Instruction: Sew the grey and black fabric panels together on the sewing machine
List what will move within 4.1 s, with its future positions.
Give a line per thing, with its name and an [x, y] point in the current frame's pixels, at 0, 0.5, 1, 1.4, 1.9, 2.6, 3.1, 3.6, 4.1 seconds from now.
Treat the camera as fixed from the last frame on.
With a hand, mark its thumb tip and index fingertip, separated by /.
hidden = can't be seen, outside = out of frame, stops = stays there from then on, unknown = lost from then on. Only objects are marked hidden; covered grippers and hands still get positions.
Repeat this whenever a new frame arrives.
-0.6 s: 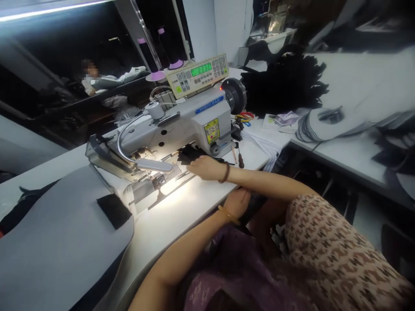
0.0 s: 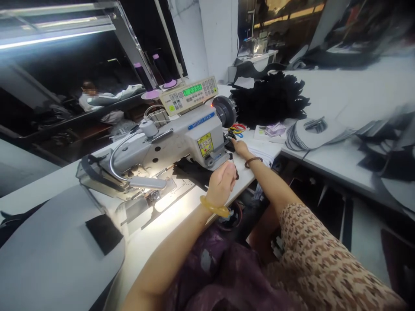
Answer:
metal bobbin with black thread: hidden hidden [174, 235] [152, 260] [159, 254] [160, 248] [161, 251] [163, 254] [179, 252]
blue thread snips: [231, 138] [231, 136] [234, 160] stops
left hand: [234, 162]/[233, 179] [221, 197]/[218, 214] [157, 226]/[170, 232] [148, 256]/[155, 261] [147, 267]/[146, 254] [161, 255]/[159, 242] [167, 254]/[163, 241] [168, 261]/[165, 247] [181, 258]/[179, 244]
right hand: [230, 143]/[233, 144] [230, 143]/[232, 147] [190, 222]/[182, 217] [144, 267]/[145, 263] [157, 253]/[167, 258] [168, 255]/[168, 247] [242, 170]/[253, 184] [244, 193]/[246, 207] [234, 221]/[236, 233]

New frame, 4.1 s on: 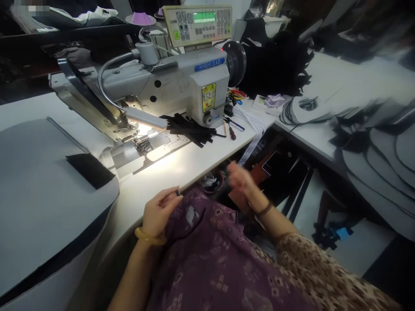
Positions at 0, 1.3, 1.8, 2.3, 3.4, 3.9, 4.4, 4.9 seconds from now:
metal bobbin with black thread: [178, 193] [193, 174] [207, 168] [217, 162] [227, 154] [221, 153] [191, 159] [162, 157]
left hand: [181, 196]/[177, 187] [198, 178]/[196, 170] [211, 172]/[208, 164] [220, 166]/[219, 159] [229, 159]/[229, 153] [225, 156]/[223, 151] [187, 155]/[192, 155] [151, 165]/[154, 165]
right hand: [233, 167]/[232, 179] [265, 148]/[268, 159] unknown

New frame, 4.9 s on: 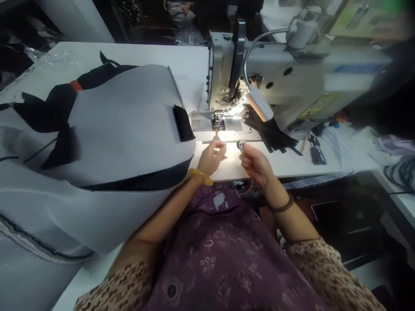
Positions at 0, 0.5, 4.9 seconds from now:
left hand: [225, 147]/[226, 147] [221, 133]/[224, 125] [203, 133]/[206, 136]
right hand: [242, 142]/[245, 151] [224, 125]/[224, 128] unknown

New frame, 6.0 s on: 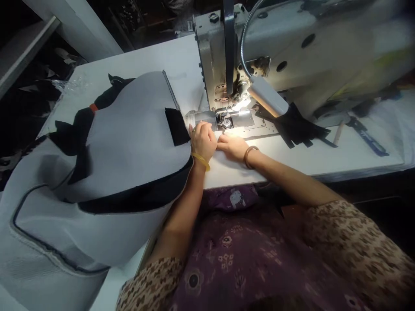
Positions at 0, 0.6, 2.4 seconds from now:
blue thread snips: [368, 136] [355, 124] [231, 130]
left hand: [208, 128]/[213, 127] [218, 128]/[221, 132] [172, 128]/[176, 127]
right hand: [224, 143]/[219, 143] [357, 132]/[362, 125] [233, 136]/[232, 128]

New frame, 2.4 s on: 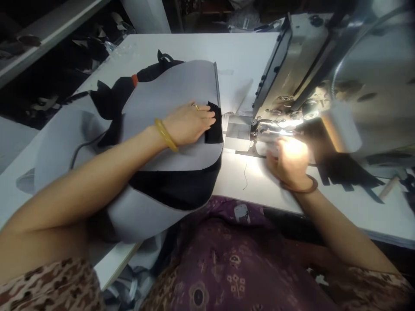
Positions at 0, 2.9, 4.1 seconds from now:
grey and black fabric panel assembly: [149, 143] [153, 135] [182, 135]
left hand: [209, 124]/[212, 125] [222, 191]/[215, 198] unknown
right hand: [264, 152]/[266, 143] [208, 209]/[218, 214] [237, 155]/[239, 157]

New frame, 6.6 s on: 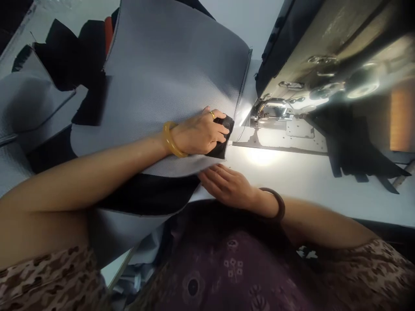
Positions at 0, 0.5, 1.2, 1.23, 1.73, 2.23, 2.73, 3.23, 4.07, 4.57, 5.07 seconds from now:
grey and black fabric panel assembly: [152, 117] [151, 112] [166, 114] [166, 113] [171, 111] [177, 108] [176, 112] [177, 114] stops
left hand: [215, 136]/[223, 144] [221, 139]/[219, 142] [257, 118]/[248, 118] [255, 117]/[246, 118] [253, 117]/[244, 118] unknown
right hand: [207, 184]/[201, 179] [209, 173]/[205, 174] [232, 162]/[229, 164] [232, 162]/[229, 164] [231, 161]/[228, 164] [231, 165]/[228, 165] [231, 166]/[231, 169] [251, 168]/[246, 170] [256, 166]/[255, 166] [258, 162]/[259, 163] [258, 161]/[257, 161]

